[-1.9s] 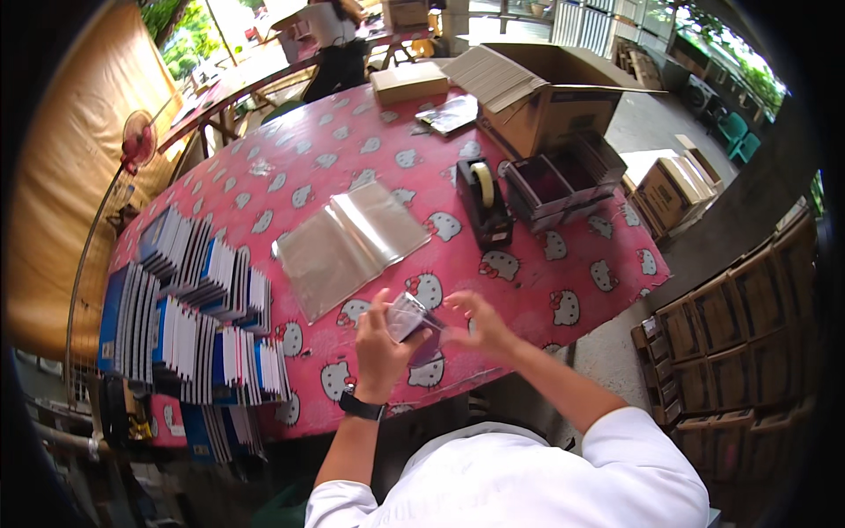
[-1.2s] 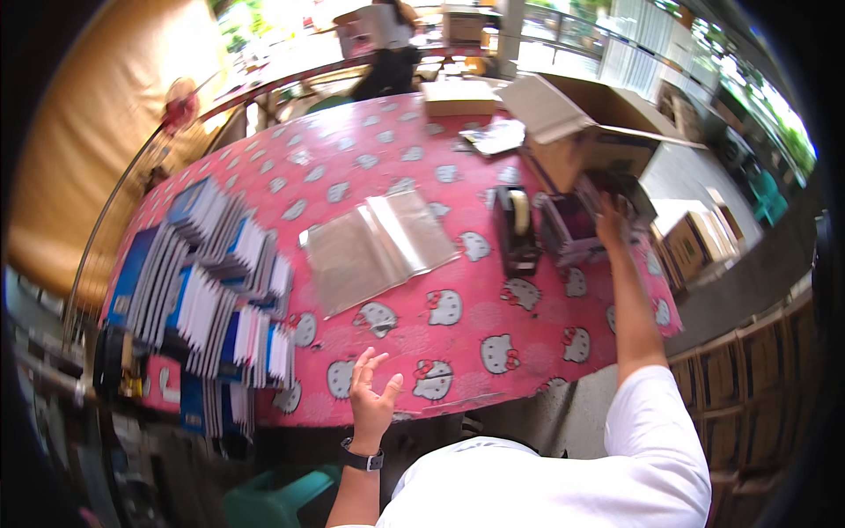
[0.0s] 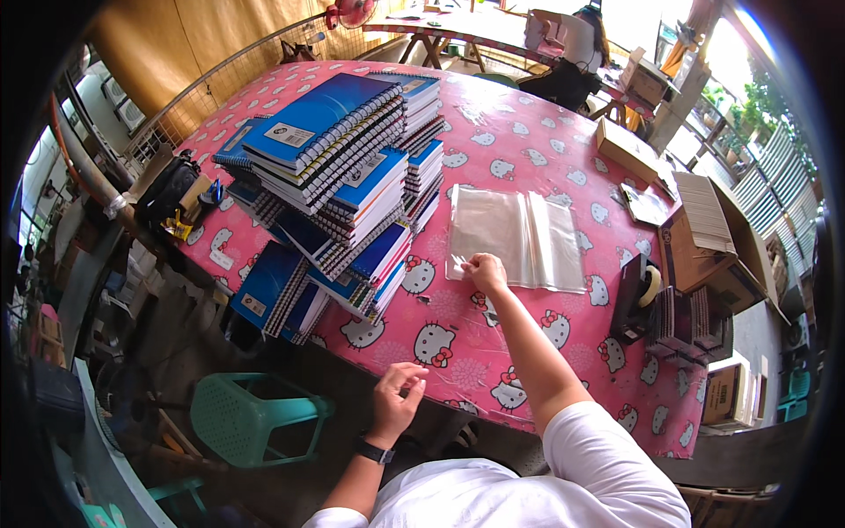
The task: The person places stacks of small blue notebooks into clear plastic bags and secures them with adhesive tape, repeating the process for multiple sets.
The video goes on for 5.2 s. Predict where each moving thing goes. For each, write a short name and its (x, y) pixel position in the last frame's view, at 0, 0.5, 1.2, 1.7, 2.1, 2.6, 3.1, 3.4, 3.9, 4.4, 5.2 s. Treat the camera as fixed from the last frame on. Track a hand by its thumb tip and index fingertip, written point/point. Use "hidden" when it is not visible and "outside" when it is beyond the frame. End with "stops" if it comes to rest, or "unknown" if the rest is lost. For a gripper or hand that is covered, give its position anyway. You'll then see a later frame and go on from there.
stack of small blue spiral notebooks: (271, 286) (271, 286) (271, 286) (272, 280) (331, 331) (527, 362) (523, 355) (522, 353) (513, 334) stops
clear plastic wrapping sheet: (512, 239) (605, 214) (473, 338) (498, 358) (498, 358) (498, 358) (498, 358) (498, 358) (510, 347) (508, 339) (510, 339)
left hand: (423, 380)/(426, 372) (452, 340)/(447, 318) (444, 333)/(433, 309) (261, 296)/(260, 303) (320, 378)/(327, 339) (506, 385)/(514, 322) (511, 380)/(511, 327) (513, 377)/(512, 331) (520, 322)/(493, 317) (521, 322)/(477, 295) (521, 344)/(490, 308)
right hand: (461, 265)/(470, 268) (586, 271)/(586, 270) (494, 359)/(500, 337) (504, 340)/(515, 319) (421, 450)/(445, 344) (520, 391)/(541, 337) (516, 385)/(538, 335) (513, 380)/(533, 338) (562, 357)/(571, 351) (536, 363)/(542, 343) (538, 314)/(546, 290)

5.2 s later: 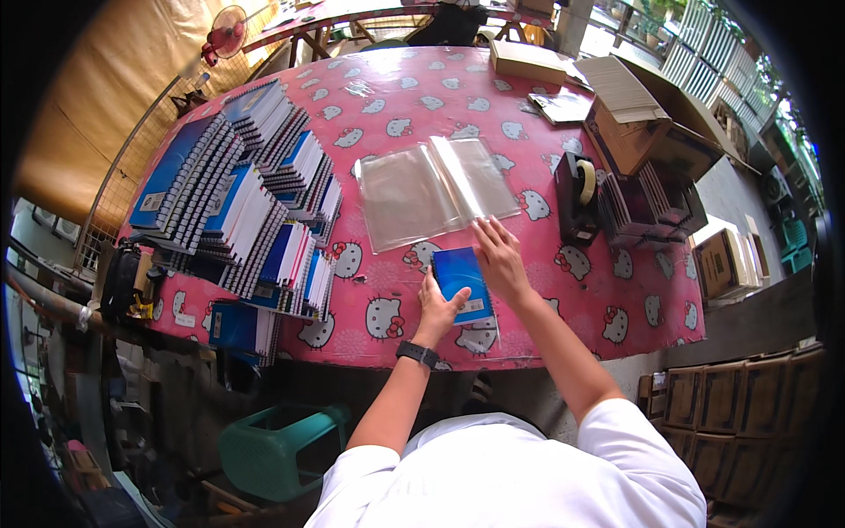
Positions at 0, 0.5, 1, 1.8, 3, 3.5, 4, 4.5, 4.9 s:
clear plastic wrapping sheet: (462, 286) (457, 291) (449, 292) (461, 286) (463, 289) (467, 291) (463, 293) (459, 273) (472, 269)
left hand: (469, 288)/(427, 265) (434, 282)/(426, 270) (411, 307)/(398, 294) (447, 295)/(448, 277) (478, 302)/(472, 260) (483, 301)/(476, 258) (474, 301)/(465, 258) (438, 325)/(434, 284) (475, 308)/(447, 260)
right hand: (472, 252)/(471, 226) (467, 288)/(463, 261) (465, 285)/(462, 260) (472, 298)/(459, 280) (606, 218)/(626, 211) (596, 243)/(606, 239) (452, 279)/(468, 262) (505, 305)/(491, 269) (487, 311)/(482, 261)

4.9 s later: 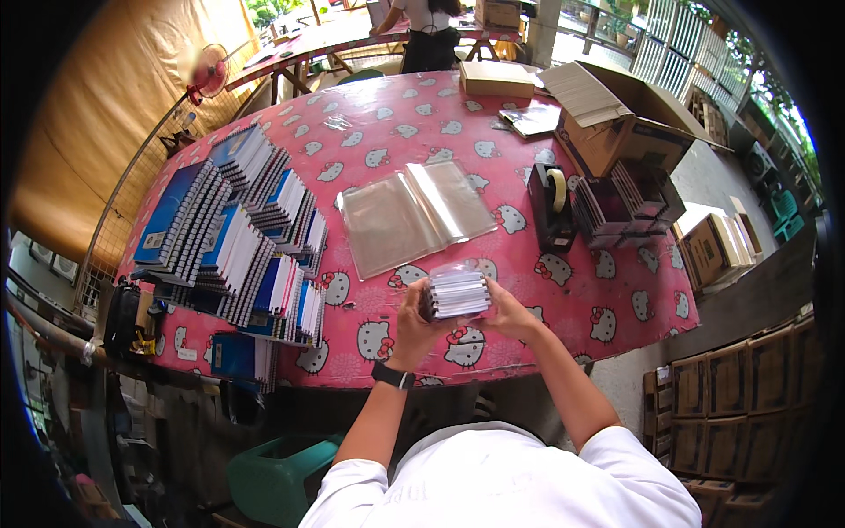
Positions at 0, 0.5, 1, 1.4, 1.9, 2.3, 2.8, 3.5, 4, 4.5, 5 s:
stack of small blue spiral notebooks: (458, 293) (440, 312) (436, 314) (442, 312) (439, 313) (444, 318) (447, 315) (445, 317) (442, 312) (444, 316) (439, 325)
clear plastic wrapping sheet: (457, 286) (439, 306) (432, 306) (439, 307) (437, 308) (441, 310) (445, 307) (443, 310) (440, 306) (443, 313) (437, 320)
left hand: (460, 322)/(430, 280) (424, 349)/(413, 313) (412, 348)/(404, 306) (421, 353)/(445, 309) (421, 363)/(446, 322) (419, 352)/(445, 324) (420, 350)/(449, 324) (424, 361)/(449, 324) (450, 341)/(445, 312) (448, 335)/(449, 319) (437, 323)/(389, 282)
right hand: (472, 324)/(463, 277) (503, 327)/(471, 312) (495, 330)/(453, 321) (493, 339)/(443, 335) (486, 345)/(444, 329) (562, 226)/(561, 226) (567, 243)/(565, 249) (449, 318)/(476, 294) (474, 271)/(468, 258) (459, 338)/(447, 294) (436, 321)/(446, 306)

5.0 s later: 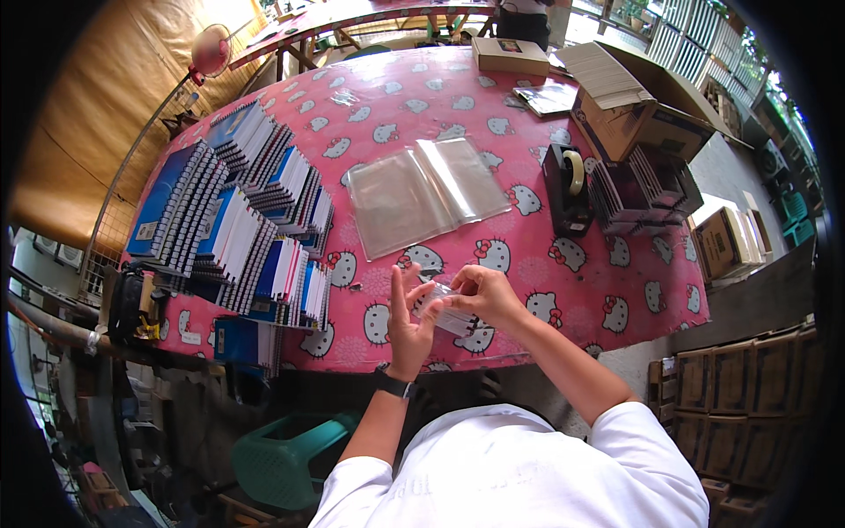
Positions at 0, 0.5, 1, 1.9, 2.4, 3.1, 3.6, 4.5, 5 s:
stack of small blue spiral notebooks: (449, 310) (448, 310) (440, 308) (452, 315) (448, 314) (449, 311) (469, 304) (466, 294) (453, 290)
clear plastic wrapping sheet: (446, 305) (448, 308) (440, 305) (452, 315) (448, 314) (449, 311) (472, 304) (466, 290) (453, 285)
left hand: (447, 309)/(397, 265) (444, 327)/(443, 312) (445, 309)/(424, 273) (472, 355)/(460, 312) (467, 354)/(460, 312) (453, 356)/(440, 297) (463, 325)/(469, 257) (458, 326)/(436, 270) (420, 301)/(421, 288)
right hand: (445, 306)/(456, 290) (449, 337)/(450, 305) (449, 320)/(463, 312) (593, 213)/(597, 213) (575, 238)/(574, 240) (471, 298)/(486, 292) (499, 356)/(498, 348) (483, 328)/(479, 271) (500, 324)/(479, 295)

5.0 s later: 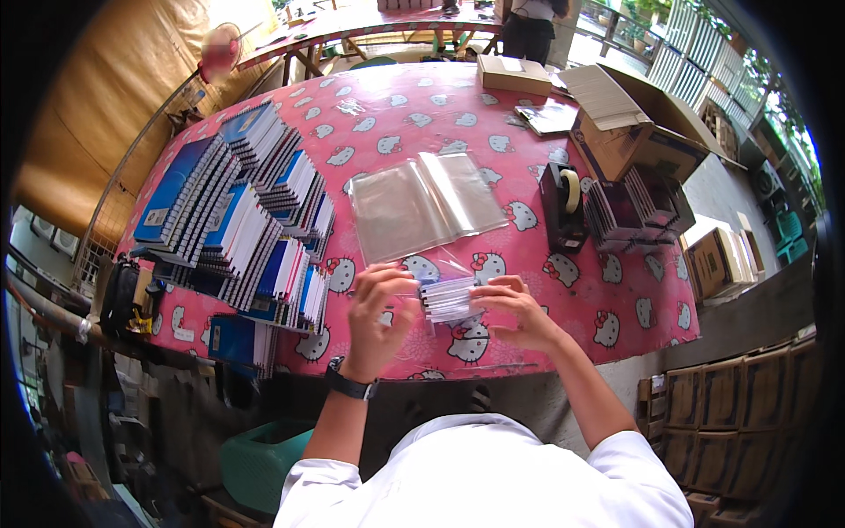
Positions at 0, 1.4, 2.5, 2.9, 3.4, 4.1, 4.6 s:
left hand: (416, 309)/(418, 295) (433, 353)/(459, 309) (431, 345)/(458, 308) (429, 349)/(455, 308) (452, 306)/(438, 273) (437, 299)/(436, 281) (451, 326)/(452, 302)
right hand: (493, 334)/(474, 306) (472, 283)/(459, 281) (486, 281)/(493, 291) (452, 305)/(484, 287) (486, 269)/(484, 249) (452, 297)/(446, 284) (458, 324)/(461, 311)

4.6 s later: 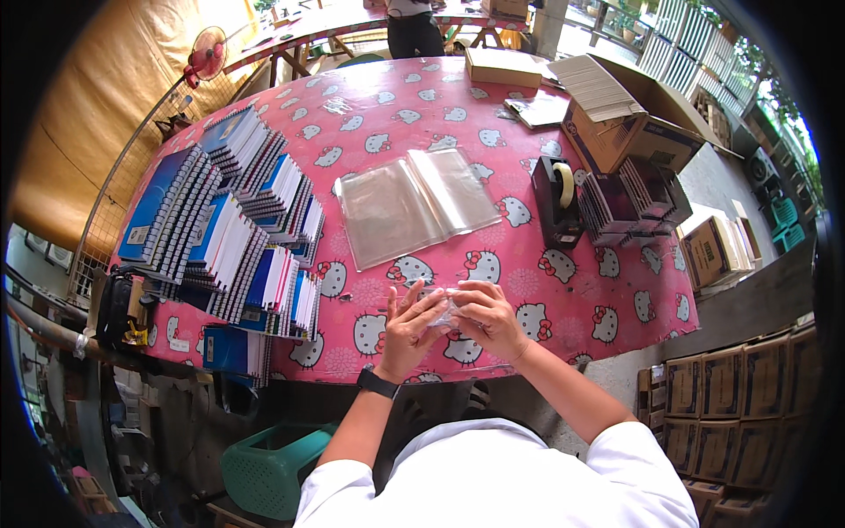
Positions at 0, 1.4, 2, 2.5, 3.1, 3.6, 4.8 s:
stack of small blue spiral notebooks: (442, 310) (441, 323) (439, 326) (439, 322) (447, 313) (448, 326) (603, 194)
clear plastic wrapping sheet: (442, 308) (441, 321) (439, 326) (439, 322) (447, 313) (448, 326) (603, 194)
left hand: (446, 328)/(447, 304) (431, 297)/(416, 268) (449, 366)/(449, 329) (443, 365)/(450, 325) (446, 366)/(466, 325) (436, 360)/(465, 313) (408, 329)/(406, 318)
right hand: (453, 325)/(455, 313) (444, 311)/(457, 310) (543, 224)/(545, 224) (569, 237)/(568, 244) (446, 316)/(469, 297) (447, 319)/(462, 318) (426, 235)/(426, 234)

